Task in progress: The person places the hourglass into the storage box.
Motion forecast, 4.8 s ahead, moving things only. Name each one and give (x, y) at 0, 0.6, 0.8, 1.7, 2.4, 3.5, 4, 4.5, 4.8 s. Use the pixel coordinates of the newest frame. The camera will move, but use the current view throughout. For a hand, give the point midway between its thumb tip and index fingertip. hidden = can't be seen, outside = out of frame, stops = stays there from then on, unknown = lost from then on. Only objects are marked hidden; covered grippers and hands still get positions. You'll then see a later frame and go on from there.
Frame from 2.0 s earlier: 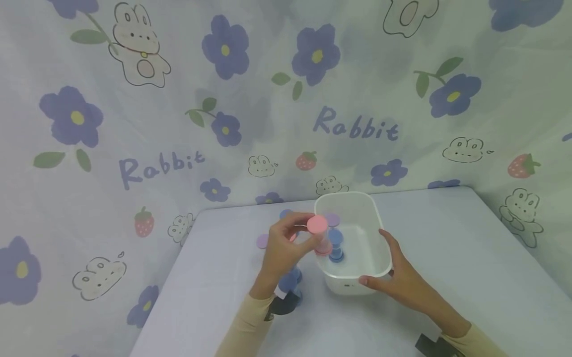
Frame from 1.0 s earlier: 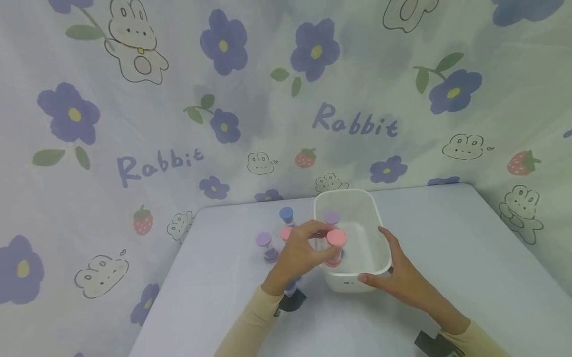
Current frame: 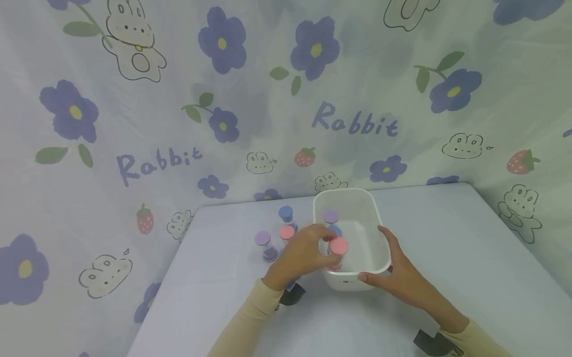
left hand: (330, 250) (327, 257) (326, 256) (325, 260) (324, 260) (280, 228) (252, 227) (248, 233) (250, 238)

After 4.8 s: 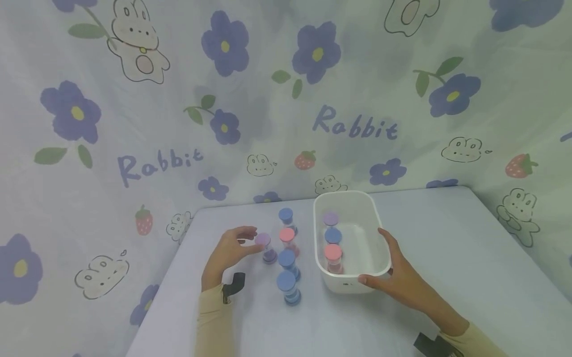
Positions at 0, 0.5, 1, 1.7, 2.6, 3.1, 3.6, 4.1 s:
purple hourglass: (266, 248) (266, 248) (266, 247) (261, 238) (267, 216) (291, 198) (318, 186) (335, 188)
left hand: (251, 240) (252, 244) (253, 243) (248, 232) (253, 208) (278, 188) (308, 176) (325, 178)

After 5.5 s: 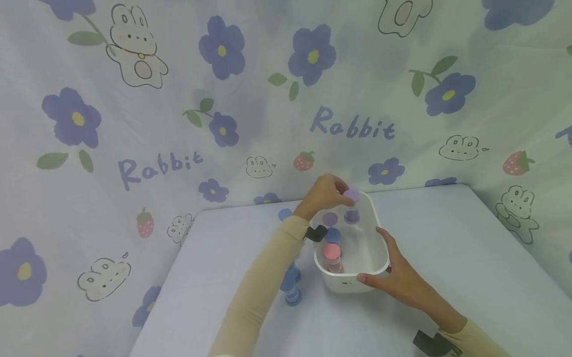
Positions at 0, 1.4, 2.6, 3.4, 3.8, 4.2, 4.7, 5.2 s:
purple hourglass: (351, 206) (351, 219) stops
left hand: (342, 199) (342, 211) (340, 209) (290, 201) (264, 209) (264, 212) (269, 215) (274, 216)

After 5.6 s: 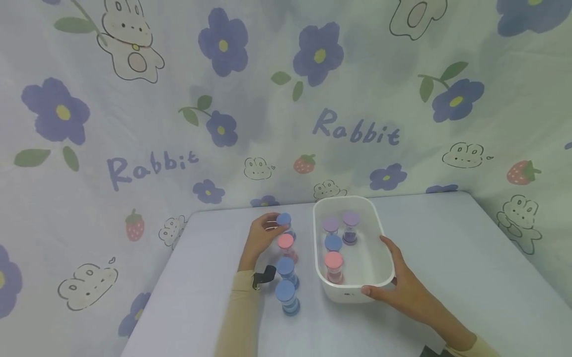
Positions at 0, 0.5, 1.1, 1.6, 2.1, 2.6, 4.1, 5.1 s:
blue hourglass: (286, 225) (282, 227) (273, 225) (268, 218) (271, 215) (289, 208) (340, 208) (357, 226)
left hand: (274, 222) (271, 222) (260, 216) (255, 210) (256, 206) (275, 199) (329, 198) (349, 215)

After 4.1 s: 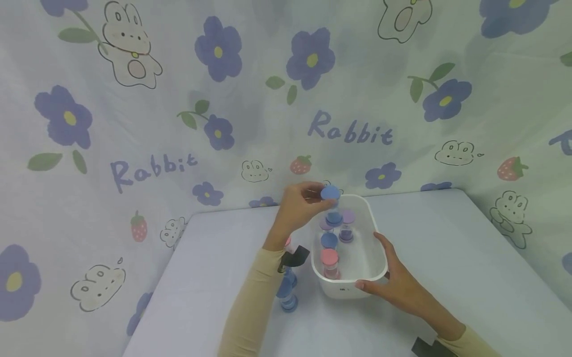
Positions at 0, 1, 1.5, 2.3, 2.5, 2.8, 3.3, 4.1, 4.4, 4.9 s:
blue hourglass: (333, 205) (350, 222) (350, 230) (350, 239) stops
left hand: (323, 197) (343, 213) (344, 221) (342, 235) (342, 237) (342, 238) (340, 238) (336, 230) (316, 217) (271, 221)

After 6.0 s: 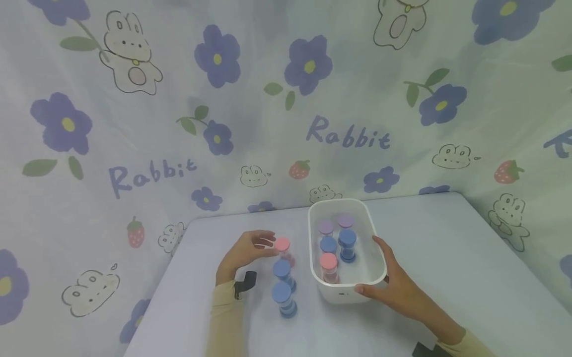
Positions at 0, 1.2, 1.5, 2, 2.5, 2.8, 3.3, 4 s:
pink hourglass: (285, 252) (280, 243) (277, 234) (281, 230) (296, 230) (309, 234) (333, 237) (347, 245)
left hand: (266, 246) (267, 237) (265, 229) (268, 223) (282, 222) (295, 224) (317, 227) (333, 235)

